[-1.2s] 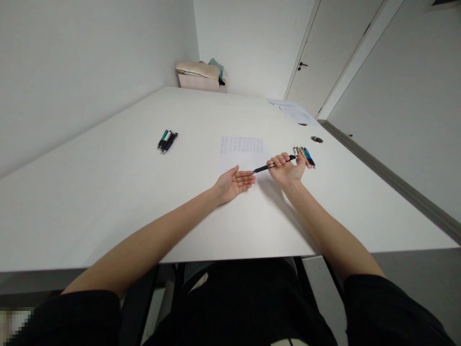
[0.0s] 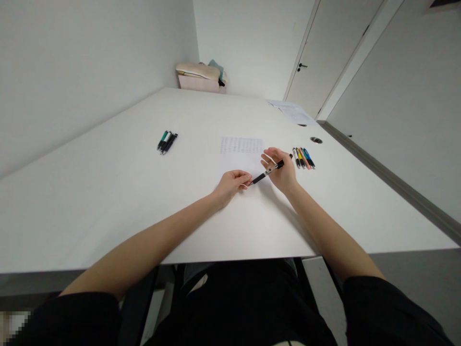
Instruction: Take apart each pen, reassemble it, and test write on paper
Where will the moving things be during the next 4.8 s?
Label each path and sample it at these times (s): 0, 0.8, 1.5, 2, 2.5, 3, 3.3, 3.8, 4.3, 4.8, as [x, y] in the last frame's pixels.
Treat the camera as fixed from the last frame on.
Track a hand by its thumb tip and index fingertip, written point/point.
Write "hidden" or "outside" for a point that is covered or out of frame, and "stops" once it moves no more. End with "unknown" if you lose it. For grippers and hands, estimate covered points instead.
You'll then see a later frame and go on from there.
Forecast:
black and clear click pen: [271, 170] [270, 168] [270, 167] [271, 167] [272, 165] [251, 136] [240, 134] [239, 138] stops
left hand: [252, 176]/[251, 178] [253, 178]/[250, 177] [248, 172]/[245, 168] [234, 164]/[235, 164] [220, 178]/[224, 175] stops
right hand: [277, 148]/[276, 152] [293, 142]/[283, 155] [250, 169]/[252, 167] [253, 168]/[256, 168] [256, 166]/[257, 165] [237, 149]/[238, 149] [230, 145]/[231, 148] stops

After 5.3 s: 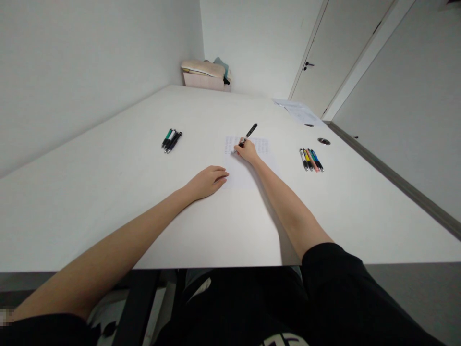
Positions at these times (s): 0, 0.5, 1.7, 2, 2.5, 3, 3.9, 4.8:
black and clear click pen: [246, 137] [245, 138] [246, 137] [246, 137] [258, 137] [285, 148] [283, 167] [285, 167]
left hand: [226, 179]/[229, 175] [226, 179]/[229, 175] [226, 180]/[229, 176] [226, 180]/[230, 176] [226, 179]/[230, 176] [226, 180]/[230, 175] [254, 171]/[253, 167] [261, 174]/[261, 175]
right hand: [237, 147]/[238, 149] [237, 147]/[238, 148] [238, 146]/[239, 147] [237, 146]/[238, 147] [245, 141]/[248, 142] [266, 146]/[272, 150] [266, 161]/[270, 169] [316, 156]/[298, 162]

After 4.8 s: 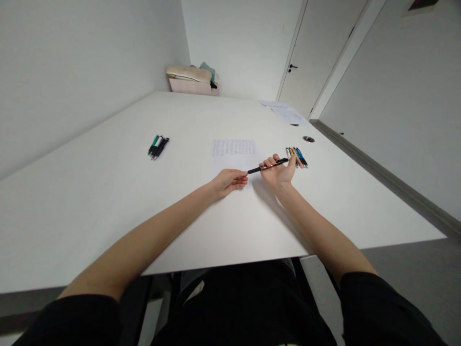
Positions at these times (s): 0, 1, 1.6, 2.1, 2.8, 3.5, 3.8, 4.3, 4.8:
black and clear click pen: [268, 166] [267, 166] [268, 166] [265, 166] [258, 155] [275, 146] [282, 156] stops
left hand: [247, 174]/[246, 176] [236, 166]/[245, 173] [240, 168]/[246, 174] [250, 177]/[246, 178] [245, 171]/[240, 173] [222, 166]/[221, 169] [207, 170]/[207, 174] stops
right hand: [296, 154]/[280, 160] [289, 156]/[281, 163] [293, 156]/[281, 162] [283, 147]/[276, 158] [253, 160]/[257, 156] [273, 149]/[275, 148] [282, 158]/[283, 157] [288, 157]/[286, 158] [259, 170]/[261, 172]

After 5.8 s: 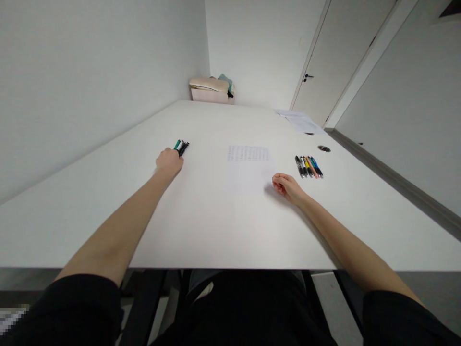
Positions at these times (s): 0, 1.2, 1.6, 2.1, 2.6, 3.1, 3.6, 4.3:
dark navy pen: [182, 151] [253, 162] [261, 177] [260, 177] [261, 177] [262, 178] [263, 179] [264, 182]
left hand: [181, 159]/[178, 157] [237, 165]/[236, 163] [245, 178]/[243, 174] [244, 180]/[242, 176] [245, 182]/[246, 177] [247, 180]/[247, 177] [249, 183]/[248, 176] [248, 184]/[249, 181]
right hand: [273, 180]/[275, 183] [273, 178]/[274, 179] [275, 175]/[274, 176] [275, 179]/[275, 174] [275, 174]/[276, 175] [260, 184]/[260, 175] [262, 181]/[260, 177] [262, 182]/[260, 182]

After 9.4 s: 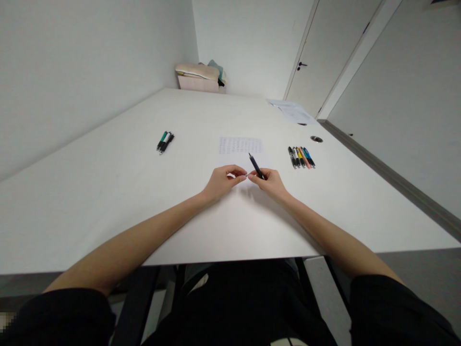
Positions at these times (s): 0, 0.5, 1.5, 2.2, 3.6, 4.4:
dark navy pen: [259, 171] [259, 171] [260, 168] [268, 165] [259, 169] [257, 171]
small metal pen tip cone: [246, 175] [247, 175] [248, 173] [233, 171] hidden hidden
left hand: [246, 177]/[246, 175] [246, 178]/[246, 176] [248, 175]/[246, 174] [233, 172]/[234, 170] [239, 175]/[240, 173] [239, 178]/[239, 178]
right hand: [249, 176]/[249, 178] [250, 175]/[251, 179] [251, 173]/[252, 176] [258, 168]/[258, 170] [250, 174]/[250, 177] [248, 177]/[248, 179]

